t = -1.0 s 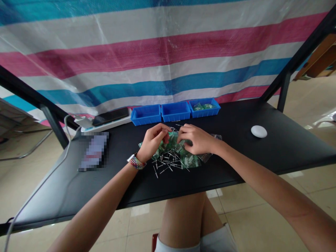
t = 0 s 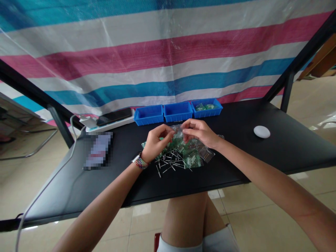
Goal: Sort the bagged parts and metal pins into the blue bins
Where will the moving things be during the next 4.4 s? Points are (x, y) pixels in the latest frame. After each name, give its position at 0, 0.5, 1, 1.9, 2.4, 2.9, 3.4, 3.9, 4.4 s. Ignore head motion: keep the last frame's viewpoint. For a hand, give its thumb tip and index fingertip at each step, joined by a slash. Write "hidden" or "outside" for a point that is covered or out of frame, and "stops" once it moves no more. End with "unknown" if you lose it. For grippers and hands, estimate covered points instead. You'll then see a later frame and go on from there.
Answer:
small clear bag of metal parts: (177, 131) (177, 130) (177, 125) (146, 108) hidden hidden hidden hidden hidden
small clear bag of metal parts: hidden hidden hidden (201, 144) (201, 145) (201, 140) (183, 127) (177, 130) (177, 131)
left hand: (176, 132)/(173, 136) (176, 132)/(173, 136) (172, 128)/(172, 135) (147, 110)/(145, 114) (146, 119)/(146, 112) (162, 130)/(165, 123) (173, 131)/(173, 132) (176, 133)/(173, 138) (176, 131)/(171, 140)
right hand: (181, 132)/(182, 129) (183, 129)/(180, 129) (186, 128)/(179, 126) (189, 129)/(186, 130) (199, 143)/(198, 140) (202, 141)/(202, 141) (186, 126)/(191, 126) (180, 132)/(184, 132) (182, 129)/(181, 129)

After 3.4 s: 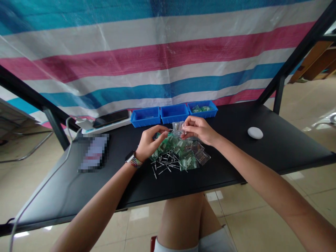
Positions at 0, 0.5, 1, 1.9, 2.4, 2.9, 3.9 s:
small clear bag of metal parts: (178, 129) (173, 132) (172, 133) (165, 123) hidden hidden hidden
small clear bag of metal parts: (197, 148) (197, 148) (197, 148) (197, 148) (197, 148) (197, 146) (172, 133)
left hand: (169, 132)/(169, 134) (172, 134)/(169, 140) (171, 133)/(167, 141) (163, 126)/(160, 122) (147, 121)/(146, 115) (153, 125)/(153, 123) (169, 133)/(169, 135)
right hand: (182, 128)/(187, 128) (175, 134)/(180, 133) (178, 131)/(177, 131) (182, 133)/(174, 127) (183, 133)/(180, 135) (197, 148)/(194, 146) (177, 134)/(177, 125)

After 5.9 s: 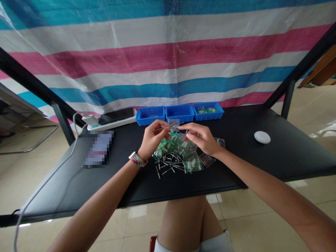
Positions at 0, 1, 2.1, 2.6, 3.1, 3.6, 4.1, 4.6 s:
small clear bag of metal parts: hidden (207, 141) (190, 123) (181, 132) (180, 132) (179, 133) (180, 128) (179, 127)
left hand: (171, 128)/(167, 127) (157, 127)/(159, 125) (170, 129)/(170, 130) (179, 135)/(175, 136) (178, 136)/(173, 139) (178, 135)/(173, 140) (175, 131)/(173, 140) (177, 132)/(175, 135)
right hand: (186, 135)/(178, 130) (209, 141)/(209, 136) (194, 126)/(196, 125) (185, 134)/(187, 132) (182, 138)/(186, 137) (184, 134)/(184, 134) (187, 132)/(183, 128) (188, 135)/(180, 131)

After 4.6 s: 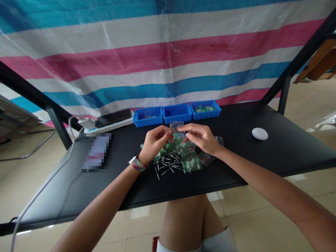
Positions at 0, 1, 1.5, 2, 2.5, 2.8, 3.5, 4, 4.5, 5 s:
small clear bag of metal parts: (219, 141) (219, 141) (216, 143) (211, 147) (201, 133) (183, 132) (179, 138) (178, 130) (160, 116) hidden
left hand: (174, 132)/(172, 136) (153, 126)/(154, 122) (160, 130)/(162, 128) (162, 130)/(164, 130) (163, 130)/(165, 130) (169, 131)/(170, 130) (177, 137)/(175, 138) (174, 132)/(173, 134) (161, 122)/(160, 125) (148, 121)/(147, 115)
right hand: (186, 135)/(178, 131) (200, 122)/(199, 124) (215, 141)/(216, 139) (215, 146)/(214, 144) (204, 133)/(201, 125) (187, 134)/(188, 128) (185, 134)/(184, 133) (190, 132)/(184, 130) (190, 134)/(183, 128) (195, 132)/(192, 131)

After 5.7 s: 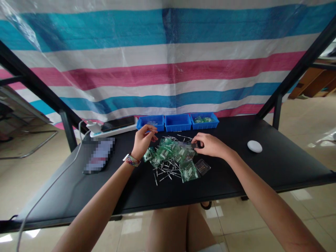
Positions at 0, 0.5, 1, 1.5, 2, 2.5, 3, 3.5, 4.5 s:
small clear bag of metal parts: (193, 146) (192, 132) (192, 128) (185, 137) (181, 128) (179, 135) (179, 137) (179, 139) (178, 143)
left hand: (156, 132)/(156, 131) (159, 134)/(160, 134) (164, 139)/(167, 139) (183, 140)/(181, 139) (178, 132)/(177, 133) (177, 137)/(175, 138) (178, 139)/(175, 137) (176, 137)/(176, 139) (175, 138)/(173, 142)
right hand: (196, 149)/(193, 146) (195, 133)/(194, 133) (194, 131)/(196, 131) (187, 139)/(189, 137) (183, 132)/(183, 130) (182, 137)/(181, 136) (183, 137)/(181, 136) (185, 138)/(181, 138) (184, 142)/(178, 143)

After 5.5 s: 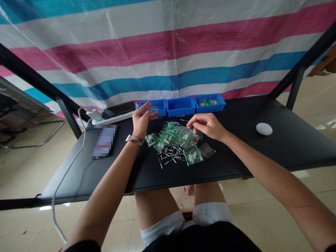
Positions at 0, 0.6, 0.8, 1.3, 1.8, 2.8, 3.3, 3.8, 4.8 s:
small clear bag of metal parts: hidden (160, 123) (157, 121) (148, 101) hidden hidden hidden hidden hidden
small clear bag of metal parts: (207, 150) (207, 150) (207, 150) (207, 150) (208, 152) (210, 119) (186, 120) (183, 121) (182, 124)
left hand: (152, 111)/(151, 102) (159, 126)/(161, 123) (156, 123)/(156, 123) (148, 108)/(143, 99) (153, 113)/(152, 108) (156, 114)/(157, 111) (181, 123)/(180, 127) (183, 122)/(180, 124) (185, 127)/(182, 128)
right hand: (192, 125)/(189, 127) (192, 131)/(188, 133) (193, 130)/(189, 134) (197, 135)/(193, 138) (207, 151)/(206, 147) (204, 127)/(207, 125) (190, 121)/(191, 114) (188, 122)/(190, 120) (184, 124)/(185, 124)

